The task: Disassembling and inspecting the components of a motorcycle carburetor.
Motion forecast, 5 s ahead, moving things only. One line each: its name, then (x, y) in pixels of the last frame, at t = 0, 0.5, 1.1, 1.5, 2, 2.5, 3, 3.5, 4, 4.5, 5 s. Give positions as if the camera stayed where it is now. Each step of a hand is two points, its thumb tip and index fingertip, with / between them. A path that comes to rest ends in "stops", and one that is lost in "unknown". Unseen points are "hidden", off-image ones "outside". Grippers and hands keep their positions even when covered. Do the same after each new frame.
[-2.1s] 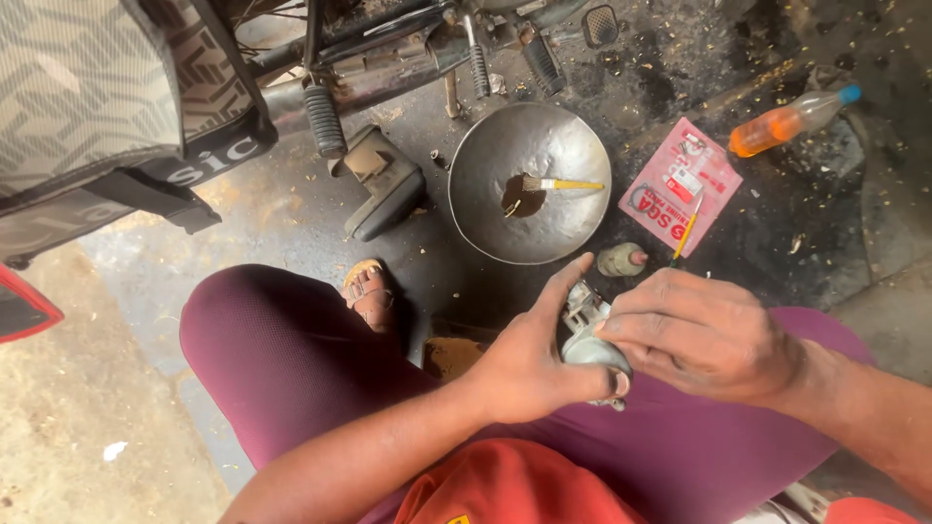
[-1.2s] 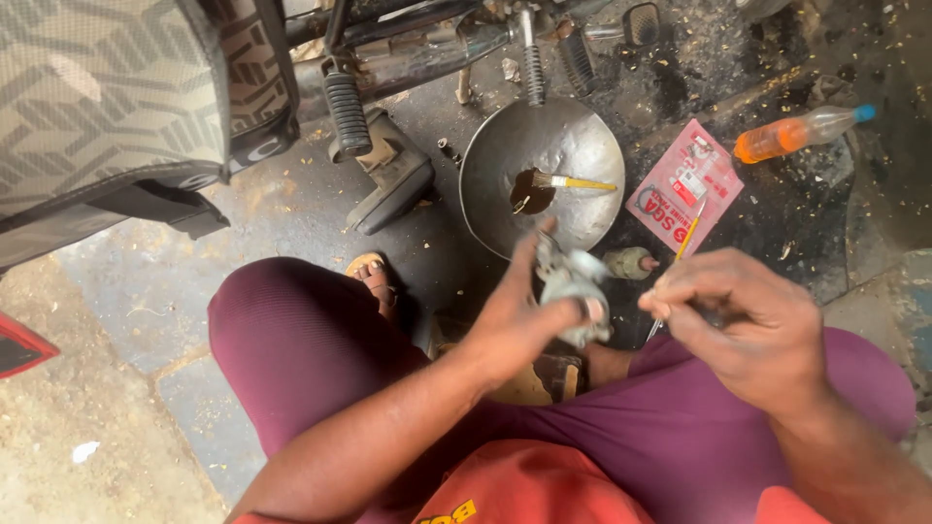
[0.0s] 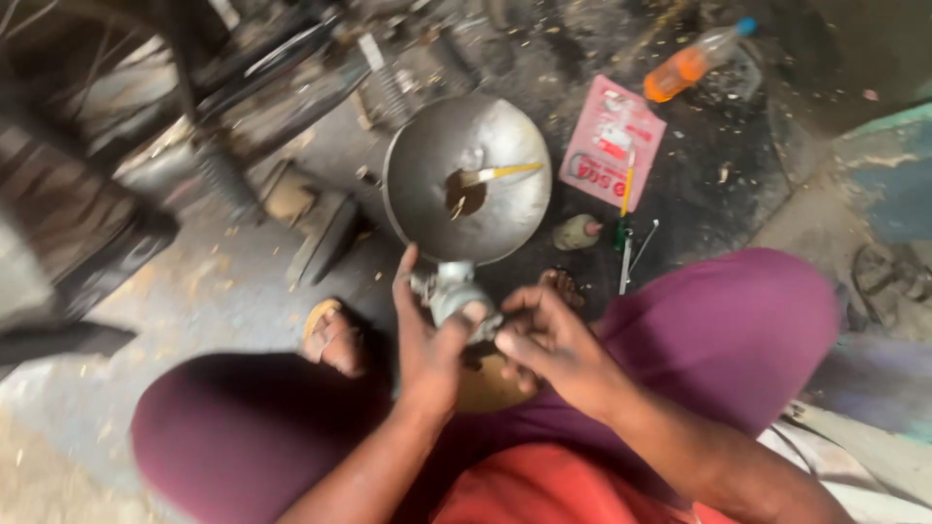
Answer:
grey metal carburetor: (459, 301) (438, 305) (590, 312) (646, 353) (589, 413) (584, 422) (596, 456) (606, 451) (603, 445) (611, 378) (561, 279)
yellow screwdriver with green handle: (626, 196) (626, 196) (733, 109) (706, 174) (651, 261) (643, 279) (651, 290) (645, 311) (637, 306) (603, 288) (734, 261)
left hand: (479, 311)/(413, 243) (450, 309)/(405, 244) (606, 369)/(594, 225) (631, 416)/(699, 282) (579, 469)/(620, 347) (571, 482)/(626, 356) (573, 507)/(659, 400) (576, 516)/(666, 399) (581, 507)/(660, 392) (604, 439)/(655, 305) (594, 307)/(538, 231)
right hand: (520, 342)/(520, 305) (646, 199)/(656, 195) (682, 166)/(693, 139) (648, 235)/(648, 210) (722, 252)/(674, 241) (729, 267)/(672, 262) (736, 254)/(681, 261) (689, 305)/(646, 293) (738, 248)/(716, 224) (631, 288)/(602, 275) (786, 258)/(799, 236)

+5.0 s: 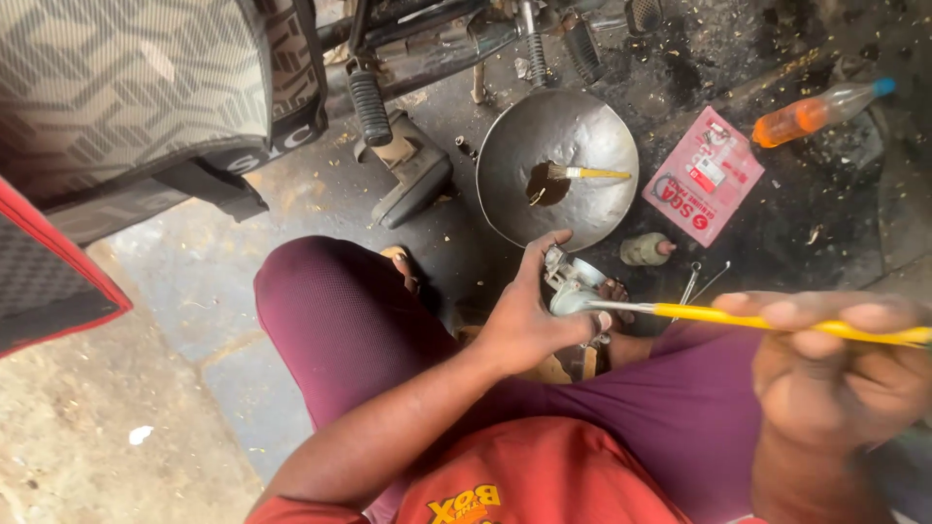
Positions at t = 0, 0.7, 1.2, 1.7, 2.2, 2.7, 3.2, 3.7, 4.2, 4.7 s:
yellow screwdriver with green handle: (772, 322) (762, 313) (744, 263) (724, 229) (730, 223) (735, 216) (763, 259) (764, 259) (759, 265) (757, 264)
left hand: (604, 326)/(567, 232) (606, 324)/(559, 232) (608, 306)/(553, 238) (608, 297)/(558, 241) (608, 292)/(559, 240) (604, 289)/(555, 238) (584, 269)/(551, 232) (589, 270)/(553, 229) stops
right hand: (832, 335)/(857, 315) (770, 317)/(798, 298) (696, 269)/(743, 233) (692, 240)/(723, 195) (680, 239)/(709, 205) (658, 240)/(686, 202) (723, 276)/(744, 240) (709, 280)/(725, 244) (684, 295)/(691, 259) (669, 291)/(684, 255)

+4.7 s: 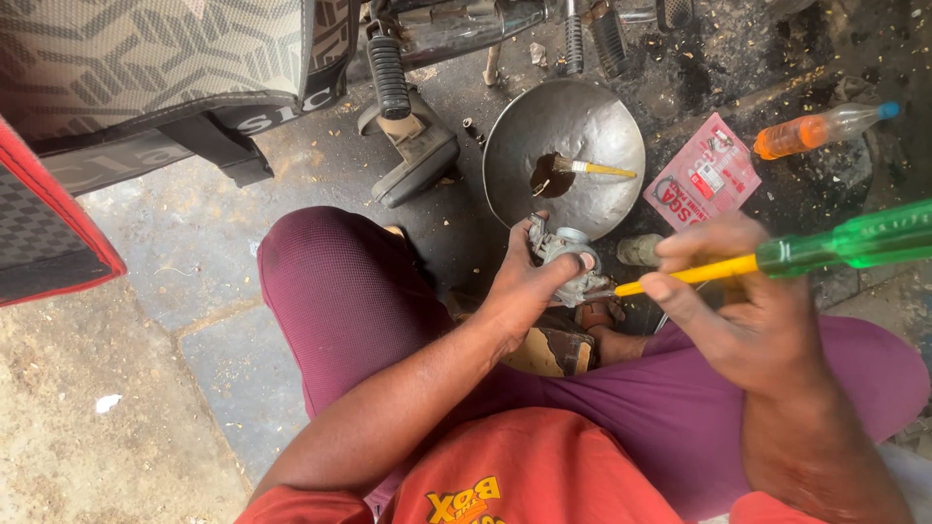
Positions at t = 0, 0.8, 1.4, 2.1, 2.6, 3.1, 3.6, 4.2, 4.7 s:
grey metal carburetor: (565, 262) (564, 263) (559, 257) (538, 237) (592, 267) (581, 235) (520, 212) (493, 193) (468, 185)
yellow screwdriver with green handle: (757, 263) (756, 258) (750, 266) (786, 403) (639, 219) (623, 200) (674, 223) (532, 332) (538, 331)
left hand: (585, 259)/(545, 215) (584, 260)/(544, 214) (578, 258)/(537, 208) (562, 261)/(512, 177) (610, 328)/(640, 187) (516, 200)/(546, 106) (475, 165)/(533, 155) (454, 151)/(510, 164) (425, 150)/(477, 152)
right hand: (666, 283)/(686, 249) (666, 287)/(674, 253) (666, 293)/(669, 268) (872, 391)/(858, 331) (627, 296)/(618, 267) (616, 296)/(579, 252) (621, 318)/(657, 287) (553, 393)/(567, 363) (569, 386)/(582, 361)

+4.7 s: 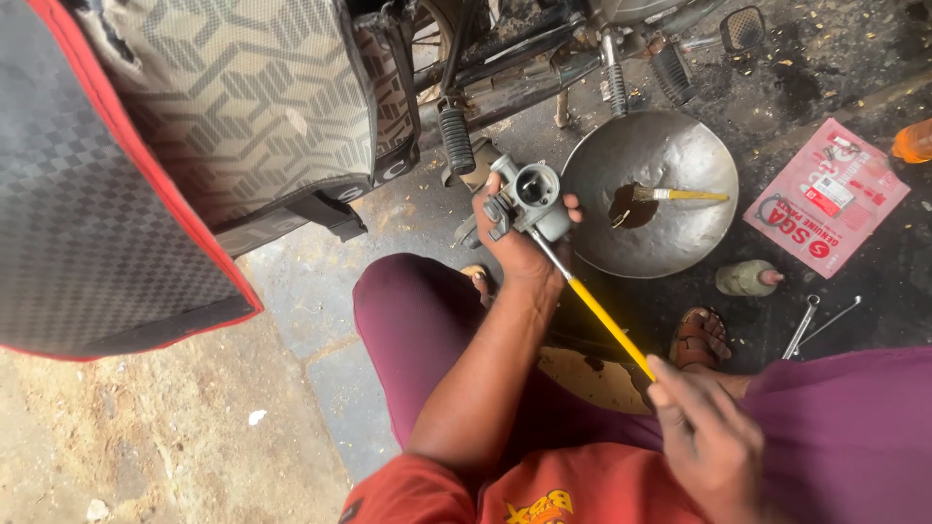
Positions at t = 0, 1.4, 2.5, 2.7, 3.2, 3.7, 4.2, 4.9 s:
grey metal carburetor: (527, 201) (495, 200) (469, 221) (468, 221) (473, 229) (475, 229) (477, 217) (474, 216)
yellow screwdriver with green handle: (615, 329) (582, 325) (601, 310) (602, 313) (609, 315) (588, 312) (587, 298) (587, 303)
left hand: (485, 179)/(532, 173) (449, 179)/(493, 173) (441, 183)/(473, 179) (441, 187)/(471, 181) (442, 195)/(475, 187) (437, 192)/(477, 188) (446, 178)/(482, 180) (446, 178)/(480, 182)
right hand: (657, 388)/(664, 358) (620, 378)/(623, 350) (639, 369)/(649, 335) (640, 370)/(646, 337) (643, 371)/(652, 341) (638, 369)/(630, 350) (624, 352)/(622, 321) (618, 344)/(616, 317)

